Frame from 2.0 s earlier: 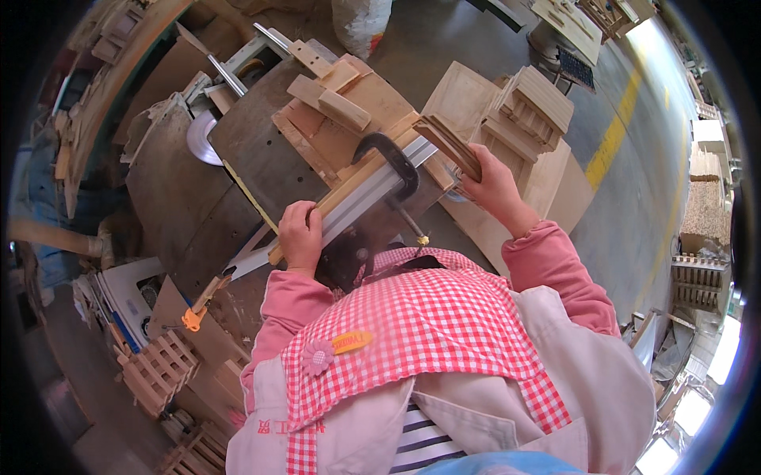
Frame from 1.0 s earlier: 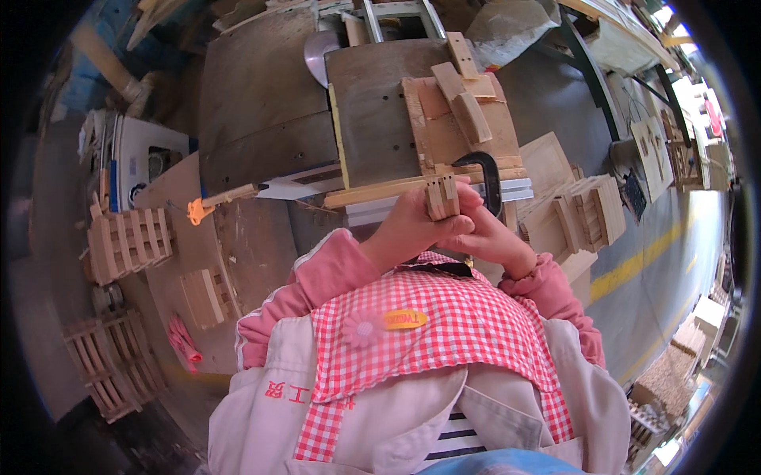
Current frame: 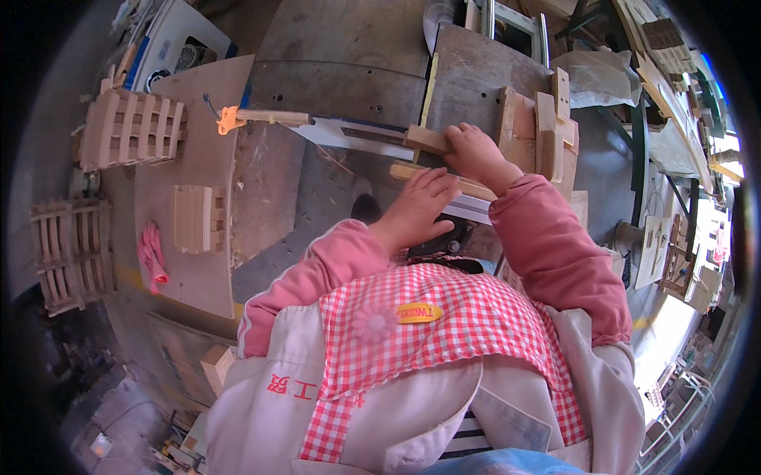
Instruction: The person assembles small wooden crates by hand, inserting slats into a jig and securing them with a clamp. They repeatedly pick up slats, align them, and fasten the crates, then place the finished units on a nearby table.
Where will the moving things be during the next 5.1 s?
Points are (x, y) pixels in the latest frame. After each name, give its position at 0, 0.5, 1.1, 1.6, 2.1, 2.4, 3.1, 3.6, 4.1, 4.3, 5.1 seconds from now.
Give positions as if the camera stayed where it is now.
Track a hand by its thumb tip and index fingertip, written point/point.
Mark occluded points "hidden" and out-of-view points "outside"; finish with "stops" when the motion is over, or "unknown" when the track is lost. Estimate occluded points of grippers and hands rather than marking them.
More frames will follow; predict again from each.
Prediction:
bunch of thin wooden slats: (438, 144) (442, 147) (449, 142) (452, 140) (455, 135) (452, 136) (450, 138) (451, 138) (448, 139) (444, 137) (453, 138)
wooden push block with handle: (548, 139) (548, 139) (548, 139) (548, 139) (548, 139) (548, 139) (548, 139) (546, 141) (487, 95) (465, 118) (458, 124)
left hand: (449, 225)/(457, 192) (450, 226)/(461, 194) (449, 228)/(461, 194) (452, 226)/(461, 194) (407, 128)/(403, 125) (403, 110)/(404, 116) (411, 82)/(406, 84) (424, 90)/(421, 80) (421, 100)/(426, 86) (418, 95)/(426, 86) (411, 101)/(412, 105)
right hand: (451, 154)/(452, 140) (456, 148)/(454, 138) (461, 121)/(460, 114) (462, 107)/(459, 103) (469, 99)/(459, 95) (472, 103)/(464, 99) (552, 113)/(551, 98) (546, 146)/(563, 129) (486, 94)/(499, 86) (459, 108)/(474, 103) (463, 108)/(467, 115)

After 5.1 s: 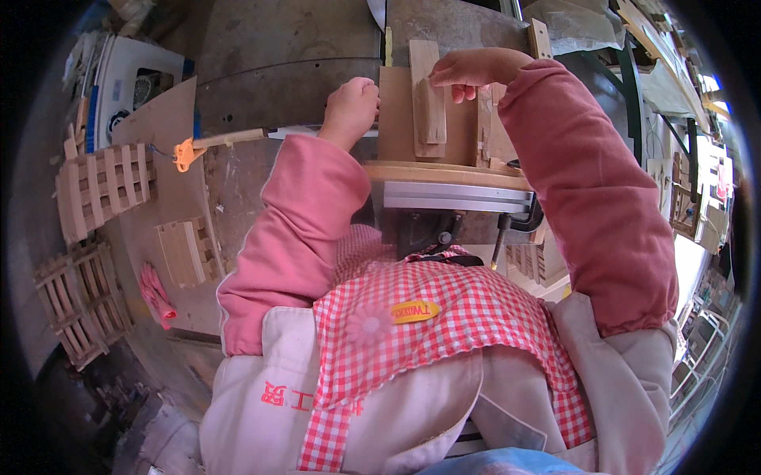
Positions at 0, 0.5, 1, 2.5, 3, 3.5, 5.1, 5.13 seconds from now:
left hand: (370, 87)/(374, 89) (364, 94)/(374, 99) (372, 73)/(376, 81) (370, 134)/(376, 143) (378, 159)/(369, 171) (374, 120)/(366, 93) (378, 147)/(371, 134) (388, 157)/(378, 136)
right hand: (431, 83)/(438, 88) (435, 86)/(439, 93) (433, 85)/(436, 89) (423, 92)/(436, 96) (426, 96)/(434, 104) (421, 115)/(438, 105) (412, 109)/(430, 93) (411, 109)/(429, 92)

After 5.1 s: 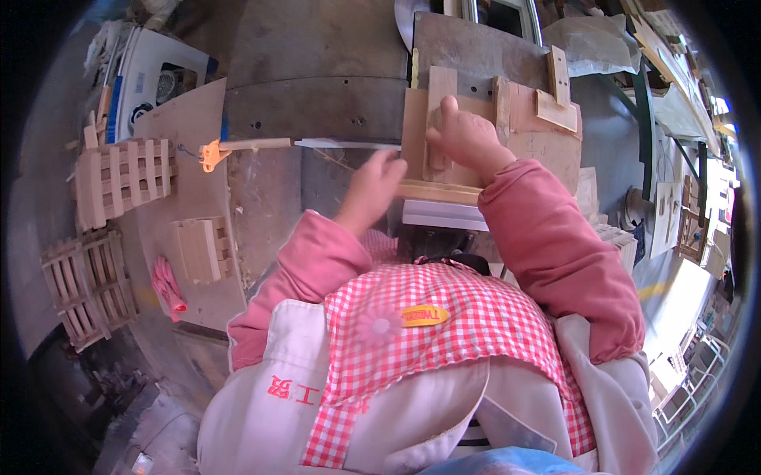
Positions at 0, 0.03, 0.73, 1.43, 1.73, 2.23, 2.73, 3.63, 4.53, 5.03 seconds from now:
bunch of thin wooden slats: (445, 139) (445, 139) (445, 113) (447, 86) (446, 75) (448, 55) (448, 40) (451, 40) (449, 145) (443, 149)
wooden push block with handle: (440, 125) (441, 124) (443, 97) (443, 68) (445, 58) (445, 40) (447, 27) (446, 28) (546, 133) (549, 131)
sliding saw table with fence, wooden jig and clamp: (485, 125) (485, 125) (488, 98) (488, 70) (487, 60) (486, 42) (486, 28) (487, 33) (479, 137) (479, 137)
left hand: (399, 165)/(393, 151) (408, 174)/(400, 154) (457, 210)/(472, 173) (462, 180)/(476, 144) (465, 167)/(474, 133) (469, 144)/(476, 111) (470, 126)/(479, 94) (470, 128)/(468, 100) (439, 200)/(441, 171) (395, 109)/(393, 110)
right hand: (433, 130)/(451, 115) (433, 130)/(450, 114) (434, 105)/(452, 88) (435, 78)/(454, 63) (434, 67)/(455, 51) (435, 48)/(457, 34) (438, 33)/(457, 22) (439, 36)/(459, 22) (543, 140)/(548, 120) (460, 109)/(455, 103)

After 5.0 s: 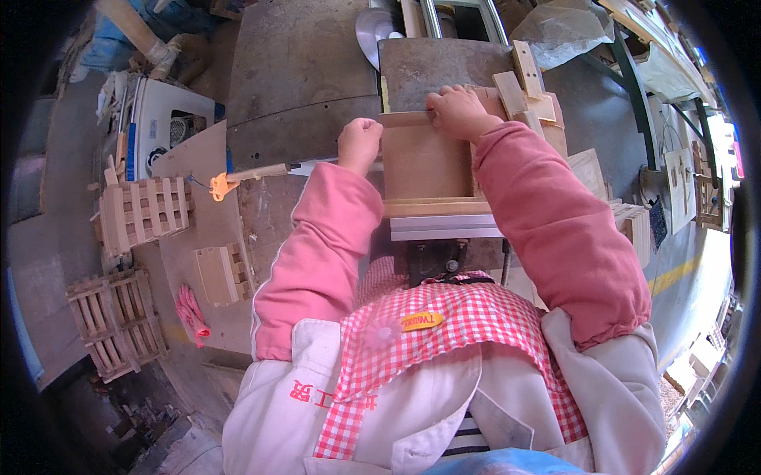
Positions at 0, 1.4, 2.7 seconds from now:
left hand: (378, 126)/(377, 127) (406, 159)/(404, 149) (406, 178)/(402, 171)
right hand: (437, 114)/(433, 110) (432, 138)/(433, 129) (434, 151)/(432, 134)

